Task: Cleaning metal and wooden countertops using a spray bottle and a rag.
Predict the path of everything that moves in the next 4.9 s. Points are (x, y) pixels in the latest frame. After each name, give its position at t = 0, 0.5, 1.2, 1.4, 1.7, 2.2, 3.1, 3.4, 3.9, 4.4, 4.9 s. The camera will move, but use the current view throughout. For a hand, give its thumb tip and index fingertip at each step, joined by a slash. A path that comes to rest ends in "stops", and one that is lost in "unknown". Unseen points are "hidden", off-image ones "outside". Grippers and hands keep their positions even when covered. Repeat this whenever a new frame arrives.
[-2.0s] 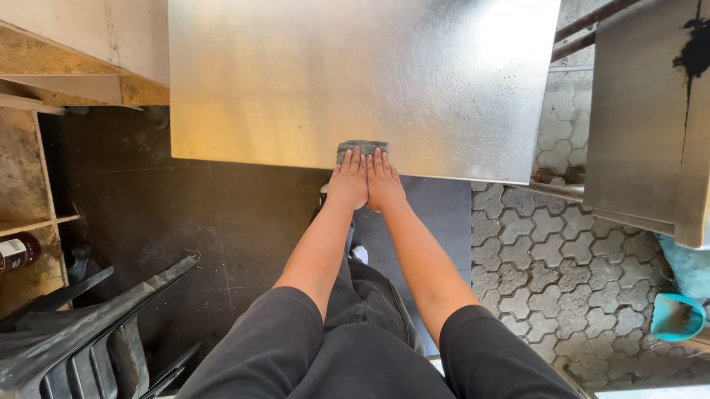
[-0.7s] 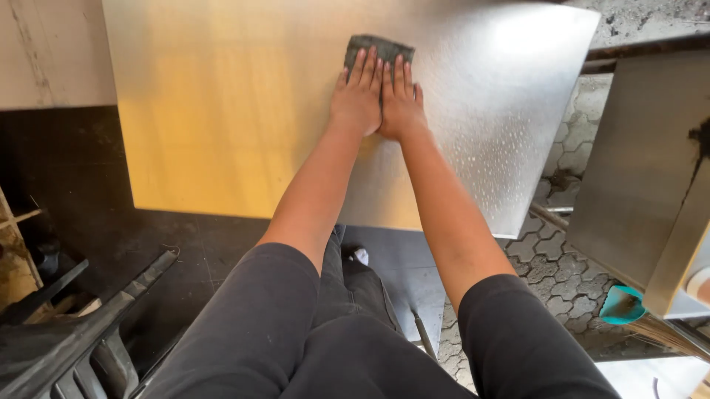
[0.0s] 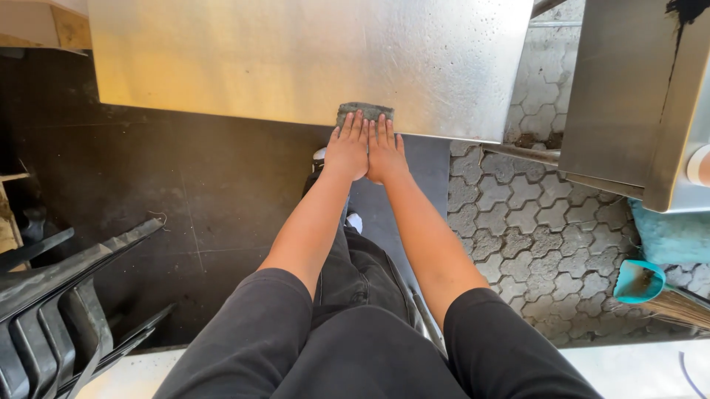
gray-green cleaning rag: (365, 115) (380, 11) outside outside (406, 63) (411, 115) outside outside (451, 111) (460, 101) outside
left hand: (358, 154)/(364, 122) (379, 46)/(380, 16) outside outside (395, 100)/(405, 70) (402, 152)/(410, 120) outside outside (443, 143)/(452, 118) (454, 132)/(461, 105) outside
right hand: (370, 177)/(375, 124) (382, 69)/(390, 21) outside (396, 5)/outside (403, 132)/(413, 75) (407, 169)/(415, 119) outside outside (439, 170)/(452, 118) (451, 161)/(462, 106) outside

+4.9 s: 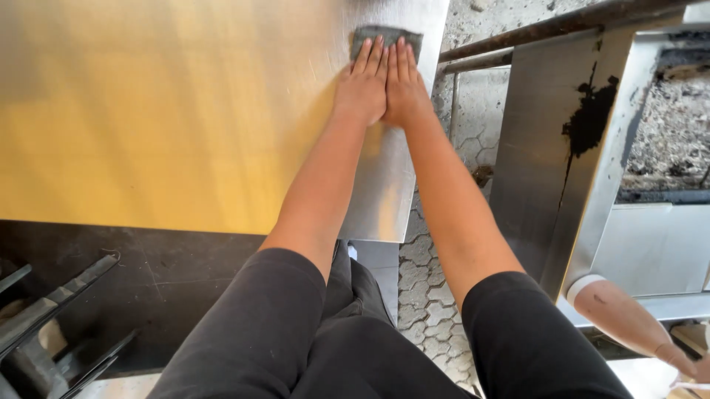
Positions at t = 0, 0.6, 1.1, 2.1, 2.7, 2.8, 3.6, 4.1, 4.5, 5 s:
gray-green cleaning rag: (386, 44) (397, 59) (381, 228) (420, 10) (398, 107) (390, 149) (341, 365) outside outside outside
left hand: (382, 83)/(384, 49) (391, 99)/(395, 66) (367, 266)/(379, 237) (413, 54)/(417, 19) (390, 148)/(401, 115) (382, 190)/(390, 158) outside/(303, 385) outside outside outside
right hand: (375, 100)/(392, 48) (382, 122)/(404, 64) (370, 274)/(385, 227) (400, 73)/(429, 20) (394, 170)/(405, 114) (389, 204)/(395, 154) (359, 370)/(354, 359) outside outside outside

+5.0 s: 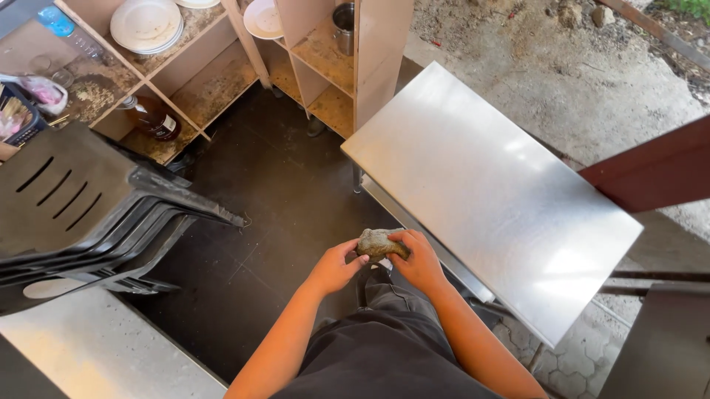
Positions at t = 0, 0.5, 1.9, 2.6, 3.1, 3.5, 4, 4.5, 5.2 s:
gray-green cleaning rag: (379, 244) (387, 164) (405, 140) (434, 74) (371, 138) (318, 189) (305, 195) (412, 319) outside
left hand: (369, 258)/(365, 241) (378, 174)/(372, 164) (383, 151)/(394, 143) (419, 80)/(425, 74) (347, 161)/(356, 154) (288, 173)/(293, 166) (277, 179)/(284, 170) (397, 333)/(435, 313) outside
right hand: (390, 257)/(390, 241) (394, 177)/(394, 161) (383, 163)/(400, 146) (418, 101)/(430, 82) (372, 151)/(369, 141) (335, 189)/(329, 181) (318, 206)/(316, 194) (415, 337)/(412, 324) outside

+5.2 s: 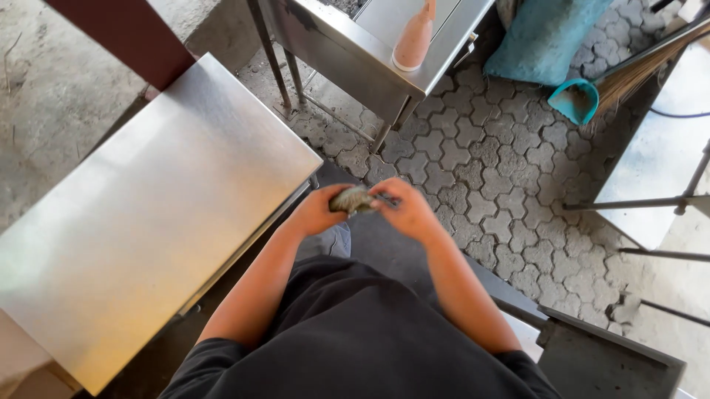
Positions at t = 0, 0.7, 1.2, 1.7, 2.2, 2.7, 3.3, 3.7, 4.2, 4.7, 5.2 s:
gray-green cleaning rag: (355, 201) (330, 76) (274, 140) (243, 345) outside outside outside outside outside outside outside
pink spray bottle: (416, 39) (416, 39) (353, 69) (263, 272) (207, 381) outside outside outside outside outside outside
left hand: (345, 219)/(354, 190) (343, 89)/(326, 69) (291, 145)/(261, 136) (266, 337)/(232, 345) outside outside outside outside outside outside outside
right hand: (376, 204)/(372, 195) (420, 42)/outside (348, 72)/(323, 56) (267, 288)/(229, 297) outside outside outside outside outside outside outside

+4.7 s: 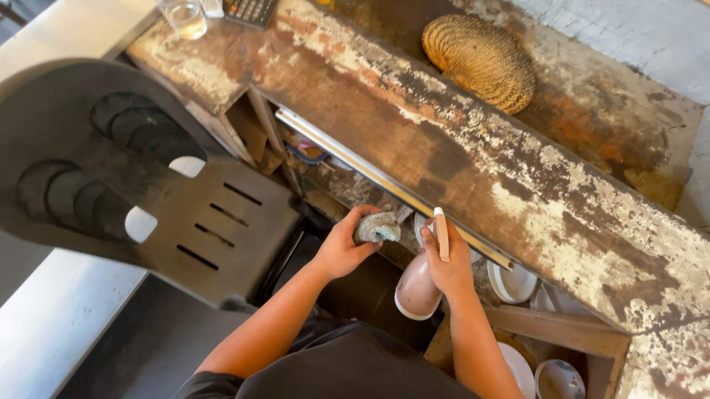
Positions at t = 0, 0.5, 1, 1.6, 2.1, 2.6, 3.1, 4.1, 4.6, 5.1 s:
gray-green cleaning rag: (378, 227) (360, 158) (316, 121) (313, 205) (358, 255) (373, 229) (346, 182) (376, 199) (410, 230) (490, 296)
pink spray bottle: (423, 277) (389, 231) (353, 201) (372, 247) (412, 302) (410, 301) (373, 245) (369, 254) (406, 283) (487, 358)
left hand: (382, 246)/(380, 214) (361, 176)/(363, 145) (319, 138)/(316, 108) (323, 220)/(313, 189) (365, 273)/(356, 239) (375, 247)/(377, 215) (345, 200)/(351, 170) (371, 216)/(385, 188) (402, 246)/(417, 219) (484, 314)/(496, 281)
right hand: (423, 227)/(423, 227) (388, 177)/(391, 196) (345, 145)/(354, 159) (361, 195)/(370, 200) (400, 250)/(407, 257) (409, 245)/(412, 259) (371, 189)/(379, 202) (394, 206)/(395, 226) (434, 237)/(433, 253) (523, 304)/(513, 321)

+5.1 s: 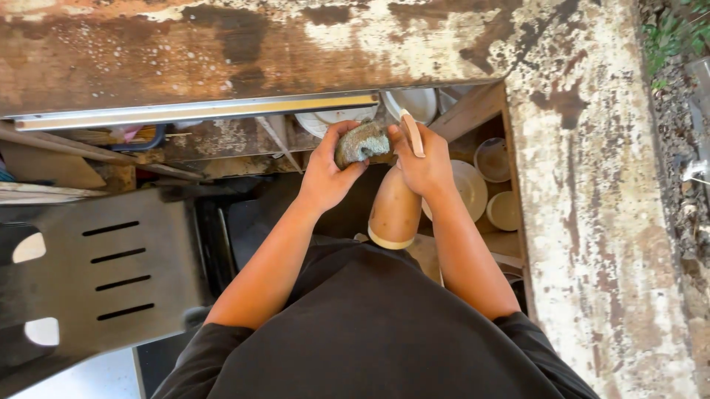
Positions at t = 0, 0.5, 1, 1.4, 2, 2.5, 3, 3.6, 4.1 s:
gray-green cleaning rag: (363, 144) (372, 137) (232, 133) (83, 146) (105, 134) (278, 82) (301, 94) (247, 134) (432, 178)
pink spray bottle: (398, 196) (415, 194) (275, 185) (140, 187) (170, 154) (335, 128) (354, 143) (289, 194) (452, 273)
left hand: (369, 164)/(359, 125) (381, 156)/(369, 119) (244, 148)/(219, 114) (103, 160)/(62, 129) (127, 147)/(84, 121) (292, 100)/(269, 66) (311, 114)/(296, 76) (257, 154)/(246, 118) (431, 200)/(443, 159)
right hand: (392, 128)/(398, 150) (396, 125)/(404, 155) (250, 116)/(277, 138) (108, 125)/(153, 143) (135, 97)/(179, 117) (298, 79)/(322, 101) (326, 90)/(351, 108) (298, 129)/(314, 153) (469, 208)/(467, 224)

